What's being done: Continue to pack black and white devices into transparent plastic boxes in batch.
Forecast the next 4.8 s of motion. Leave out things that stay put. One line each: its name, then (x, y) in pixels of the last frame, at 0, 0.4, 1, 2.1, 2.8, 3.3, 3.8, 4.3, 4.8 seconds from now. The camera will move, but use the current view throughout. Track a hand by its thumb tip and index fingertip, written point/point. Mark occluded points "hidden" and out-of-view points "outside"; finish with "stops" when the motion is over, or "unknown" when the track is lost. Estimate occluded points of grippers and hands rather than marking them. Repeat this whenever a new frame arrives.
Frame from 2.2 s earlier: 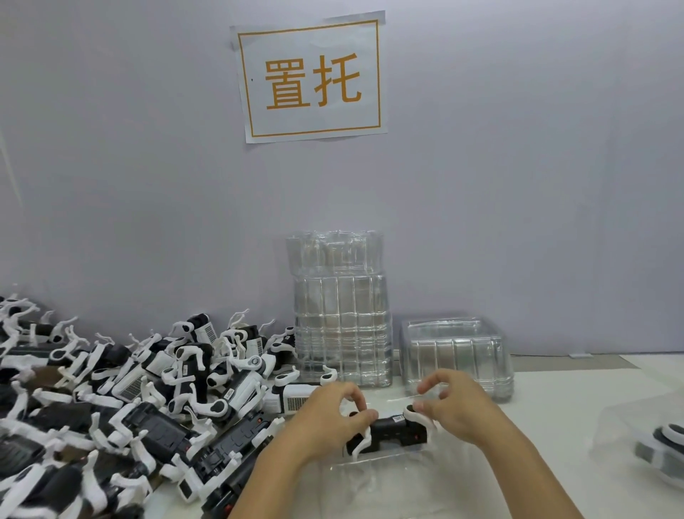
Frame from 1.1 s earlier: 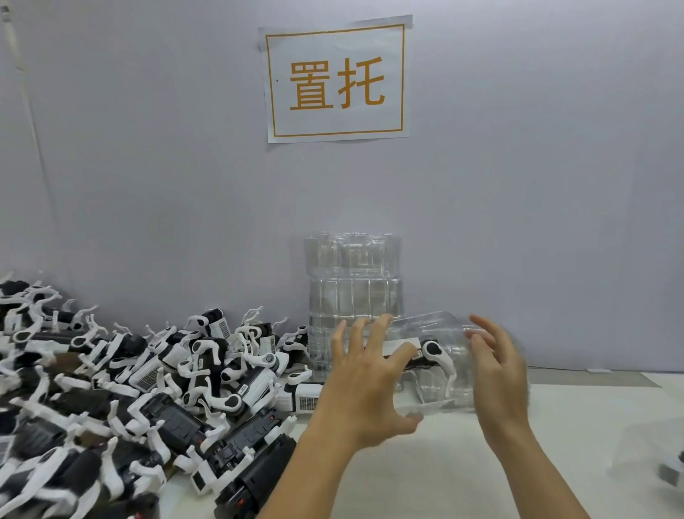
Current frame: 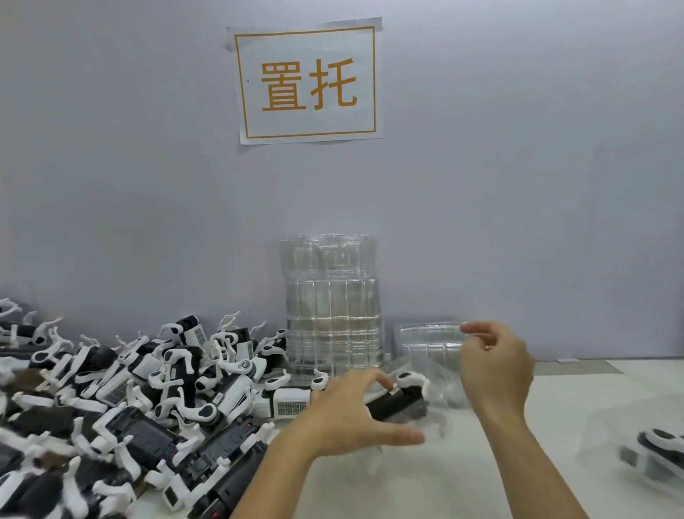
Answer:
black and white robot dog device: (393, 403) (588, 418) stops
clear plastic tray: (395, 423) (417, 460) (600, 425) stops
clear plastic tray: (329, 257) (329, 257) (329, 257) (317, 259) (339, 249) (338, 319) (313, 324) (373, 444) (377, 465)
clear plastic tray: hidden hidden hidden hidden (326, 251) (332, 315) (478, 275) (460, 296) (447, 312)
clear plastic tray: hidden hidden hidden hidden (326, 251) (332, 315) (478, 275) (460, 296) (447, 312)
left hand: (425, 438)/(399, 388) (330, 376)/(325, 395) (342, 395)/(356, 389) (311, 406)/(319, 404) (309, 316)/(313, 319) (349, 323)/(341, 315) (314, 341)/(316, 326) (405, 436)/(398, 401) (291, 459)/(292, 444)
right hand: (478, 346)/(459, 329) (373, 353)/(357, 354) (398, 399)/(406, 383) (344, 270)/(346, 236) (370, 249)/(369, 253) (357, 324)/(364, 333) (490, 296)/(490, 301) (450, 320)/(450, 310) (431, 334)/(426, 339)

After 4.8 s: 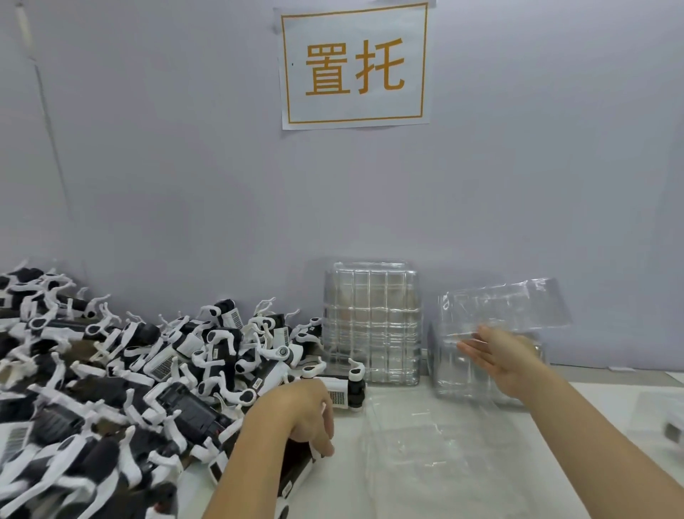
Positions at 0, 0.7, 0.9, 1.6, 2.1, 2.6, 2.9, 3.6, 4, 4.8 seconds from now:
black and white robot dog device: (294, 462) (320, 438) (329, 414) (412, 364) (478, 366) (483, 372) (484, 381) (404, 414) (410, 414) (407, 429)
clear plastic tray: (440, 455) (440, 455) (440, 455) (440, 455) (419, 455) (430, 460) (419, 463) (407, 472) (409, 468) (402, 470)
clear plastic tray: (502, 308) (511, 333) (519, 331) (642, 472) stops
clear plastic tray: (502, 308) (511, 333) (519, 331) (642, 472) stops
left hand: (331, 447)/(331, 432) (340, 370)/(330, 373) (325, 347)/(316, 355) (370, 293)/(370, 288) (351, 399)/(354, 390) (388, 401)/(402, 359) (366, 397)/(359, 403) (357, 420)/(360, 387) (370, 374)/(372, 392) (383, 395)/(372, 387)
right hand: (475, 331)/(470, 336) (479, 362)/(487, 373) (464, 357)/(479, 375) (378, 344)/(372, 346) (443, 347)/(442, 362) (441, 351)/(444, 361) (433, 353)/(430, 355) (401, 417)/(385, 414) (401, 414)/(377, 408) (390, 430)/(372, 407)

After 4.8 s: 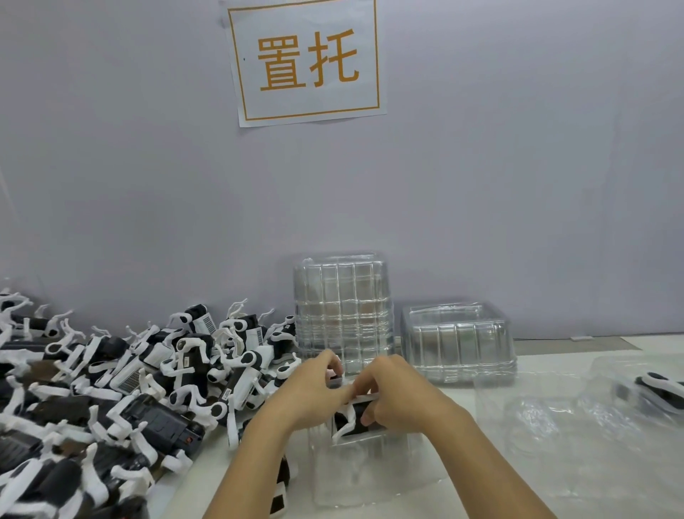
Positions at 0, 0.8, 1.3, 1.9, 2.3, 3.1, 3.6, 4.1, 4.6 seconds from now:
black and white robot dog device: (361, 415) (371, 409) (375, 405) (361, 324) (298, 306) (328, 321) (354, 416) (555, 384) (555, 384)
clear plastic tray: (376, 458) (376, 458) (365, 449) (360, 330) (303, 320) (315, 333) (356, 439) (561, 410) (561, 410)
clear plastic tray: (561, 430) (561, 430) (561, 430) (561, 430) (561, 430) (509, 421) (495, 349) (450, 254) (400, 272)
clear plastic tray: (561, 430) (561, 430) (561, 430) (561, 430) (561, 430) (509, 421) (495, 349) (451, 253) (401, 272)
left hand: (354, 385)/(344, 378) (357, 390)/(348, 387) (398, 440)/(385, 387) (388, 382)/(374, 313) (294, 299)/(312, 293) (295, 310)/(332, 306) (387, 422)/(379, 387) (354, 360)/(340, 380) (381, 388)/(395, 389)
right hand: (363, 418)/(345, 397) (392, 391)/(395, 381) (388, 386)/(390, 374) (388, 322)/(393, 276) (445, 283)/(436, 287) (453, 377)/(423, 354) (487, 314)/(452, 286) (454, 224)/(441, 181) (409, 241)/(394, 205)

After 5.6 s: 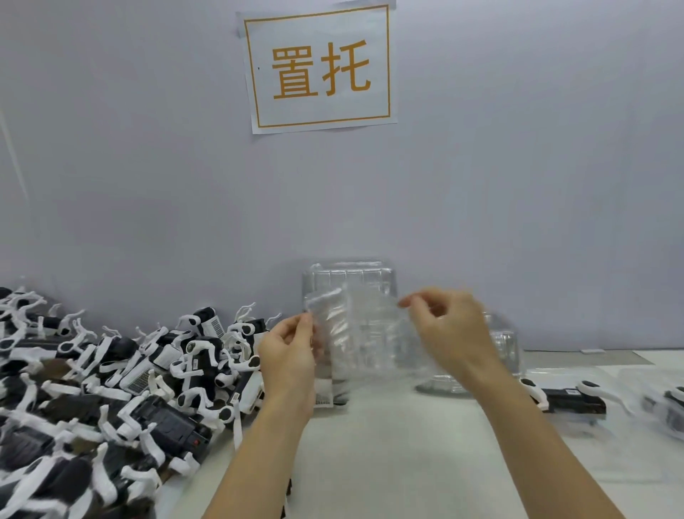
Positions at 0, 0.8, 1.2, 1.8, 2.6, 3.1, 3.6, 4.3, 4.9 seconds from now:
black and white robot dog device: (273, 468) (273, 468) (273, 468) (273, 468) (263, 447) (329, 330) (398, 303) (341, 311) (399, 299)
clear plastic tray: (363, 334) (376, 331) (314, 337) (407, 395) (385, 441) (385, 441) (385, 441) (385, 441) (393, 438)
clear plastic tray: (369, 334) (380, 329) (497, 290) (454, 273) (529, 361) stops
left hand: (307, 316)/(315, 317) (360, 325)/(363, 321) (284, 322)/(288, 321) (350, 384)/(350, 384) (268, 391)/(280, 395) (309, 296)/(322, 295) (364, 303)/(360, 296) (292, 301)/(315, 333) (334, 402)/(331, 396)
right hand: (410, 300)/(400, 313) (377, 315)/(371, 315) (496, 257)/(484, 260) (416, 292)/(423, 302) (362, 378)/(349, 371) (324, 337)/(320, 326) (379, 292)/(377, 310) (355, 345)/(355, 277) (390, 321)/(399, 301)

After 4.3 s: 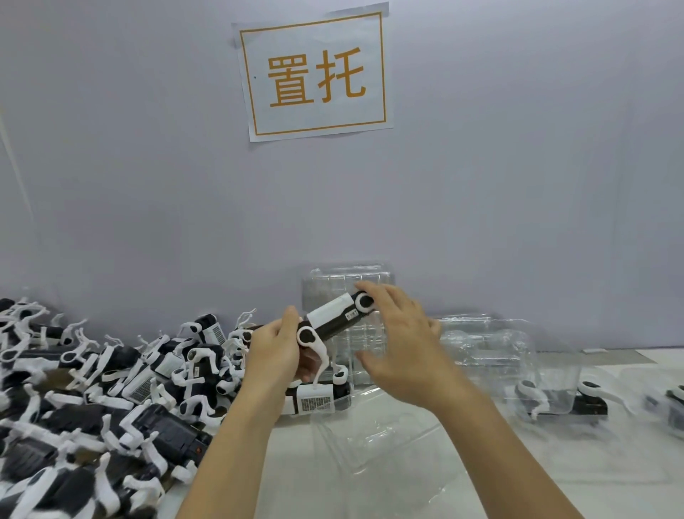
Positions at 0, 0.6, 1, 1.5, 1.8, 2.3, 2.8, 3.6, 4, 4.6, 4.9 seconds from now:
black and white robot dog device: (336, 319) (391, 307) (348, 349) (344, 420) (344, 403) (344, 426) (344, 428) (357, 431) (355, 430) (332, 432) (345, 432)
clear plastic tray: (385, 444) (394, 443) (352, 435) (355, 461) (359, 457) (357, 466) (356, 467) (355, 466) (355, 466) (355, 458) (358, 463)
left hand: (291, 308)/(314, 339) (335, 407)/(332, 401) (301, 403)/(316, 396) (314, 393)/(320, 391) (309, 394)/(323, 390) (308, 424)/(318, 410) (311, 422)/(319, 400) (347, 400)/(327, 412) (343, 419)/(330, 412) (317, 383)/(325, 393) (314, 391)/(323, 395)
right hand: (354, 351)/(352, 282) (389, 325)/(397, 305) (349, 365)/(345, 350) (353, 427)/(348, 402) (351, 413)/(351, 386) (353, 429)/(348, 402) (353, 437)/(345, 412) (382, 427)/(379, 405) (335, 415)/(336, 395) (311, 436)/(306, 418) (348, 408)/(330, 393)

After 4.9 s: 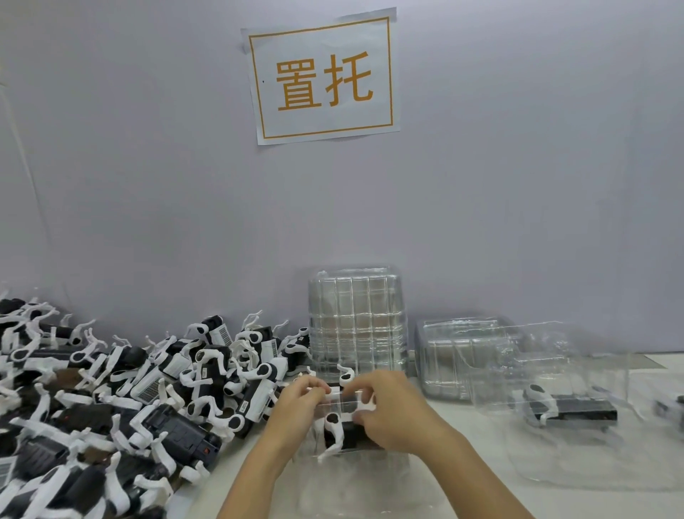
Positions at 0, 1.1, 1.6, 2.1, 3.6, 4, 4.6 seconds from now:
black and white robot dog device: (353, 434) (373, 429) (355, 339) (332, 326) (409, 429) (481, 415) (602, 436)
clear plastic tray: (366, 465) (359, 467) (360, 347) (335, 339) (427, 457) (466, 438) (601, 454)
clear plastic tray: (540, 366) (540, 366) (540, 366) (541, 359) (347, 295) (342, 302) (360, 315)
left hand: (321, 393)/(330, 397) (391, 461)/(379, 408) (373, 388)/(361, 325) (344, 333)/(328, 305) (355, 397)/(346, 411) (394, 394)/(402, 404) (418, 420)/(430, 431)
right hand: (355, 410)/(337, 395) (388, 365)/(368, 367) (448, 327)/(447, 300) (473, 354)/(461, 323) (368, 292)/(353, 256) (364, 299)/(349, 261) (381, 299)/(366, 267)

